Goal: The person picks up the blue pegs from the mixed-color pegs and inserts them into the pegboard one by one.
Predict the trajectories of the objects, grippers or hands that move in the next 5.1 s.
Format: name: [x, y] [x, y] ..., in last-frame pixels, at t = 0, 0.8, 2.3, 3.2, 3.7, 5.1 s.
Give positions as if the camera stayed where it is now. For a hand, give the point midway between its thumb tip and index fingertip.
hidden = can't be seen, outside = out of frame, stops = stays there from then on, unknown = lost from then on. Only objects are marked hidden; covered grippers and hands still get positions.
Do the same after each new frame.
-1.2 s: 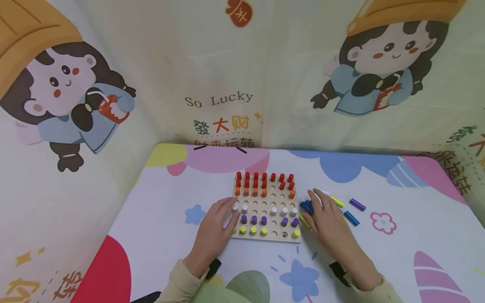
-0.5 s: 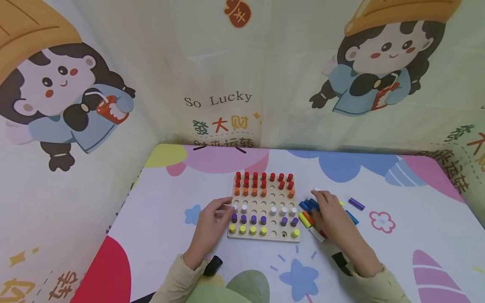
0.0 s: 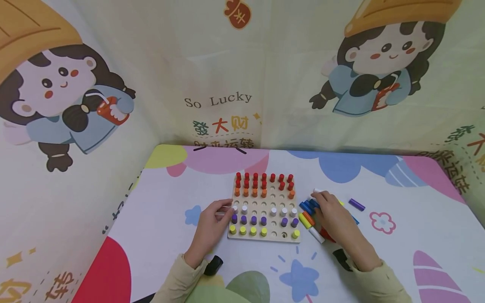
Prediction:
blue peg: [314, 204] [315, 202] [314, 198] [307, 194] [298, 192] [267, 194]
right hand: [315, 206] [315, 205] [314, 202] [303, 199] [295, 196] [264, 197]

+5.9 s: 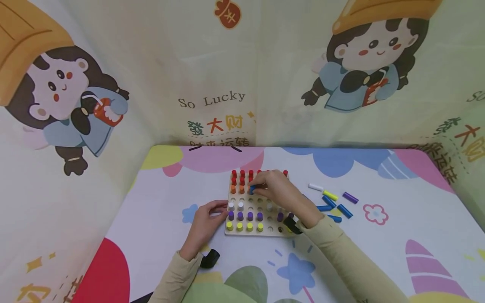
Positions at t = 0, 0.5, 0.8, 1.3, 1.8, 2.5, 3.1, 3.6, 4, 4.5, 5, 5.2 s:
blue peg: [252, 189] [245, 191] [239, 193] [233, 195] stops
right hand: [250, 192] [242, 194] [237, 196] [230, 199] [228, 202] [227, 200] [235, 197] [244, 198] [252, 198] [261, 197] [274, 197] [279, 196]

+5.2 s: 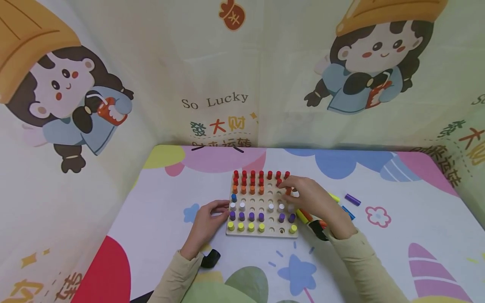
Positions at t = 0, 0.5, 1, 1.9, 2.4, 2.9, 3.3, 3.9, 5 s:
blue peg: [308, 201] [308, 201] [308, 201] [308, 201] [306, 200] [306, 199] [306, 198] [306, 194] [294, 189]
right hand: [281, 198] [290, 199] [296, 197] [303, 200] [306, 202] [306, 202] [305, 202] [304, 199] [291, 194]

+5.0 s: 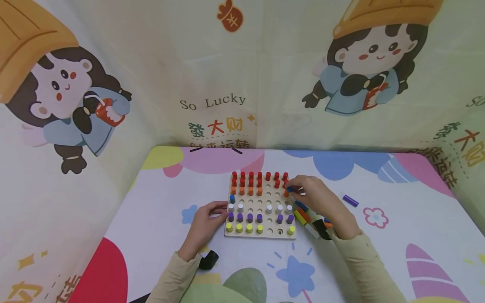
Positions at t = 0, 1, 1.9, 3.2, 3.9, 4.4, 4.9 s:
blue peg: [292, 189] [280, 186] [269, 189] [254, 195] [247, 197] [244, 199] [243, 200]
right hand: [289, 195] [277, 193] [267, 194] [251, 200] [244, 201] [242, 203] [240, 205]

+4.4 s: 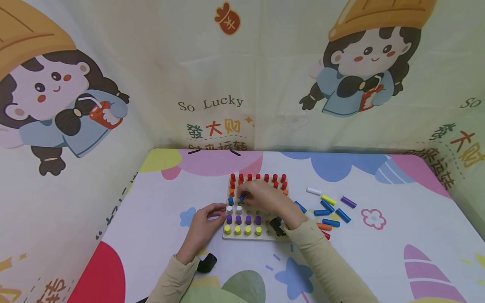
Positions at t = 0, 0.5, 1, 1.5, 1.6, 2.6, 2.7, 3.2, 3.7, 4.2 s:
right hand: [240, 203] [238, 204] [238, 206] [237, 205] [237, 205] [249, 203] [250, 203] [260, 204] [271, 205] [282, 206]

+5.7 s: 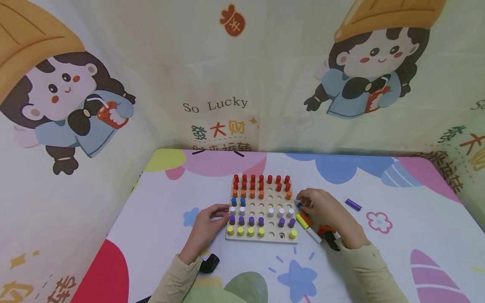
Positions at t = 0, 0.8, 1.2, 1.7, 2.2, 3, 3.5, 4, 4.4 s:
blue peg: [299, 205] [299, 205] [299, 203] [298, 200] [297, 197] [290, 194] [283, 193] [276, 195] [272, 195]
right hand: [300, 208] [299, 210] [298, 208] [297, 205] [296, 204] [287, 201] [281, 200] [275, 200] [271, 199]

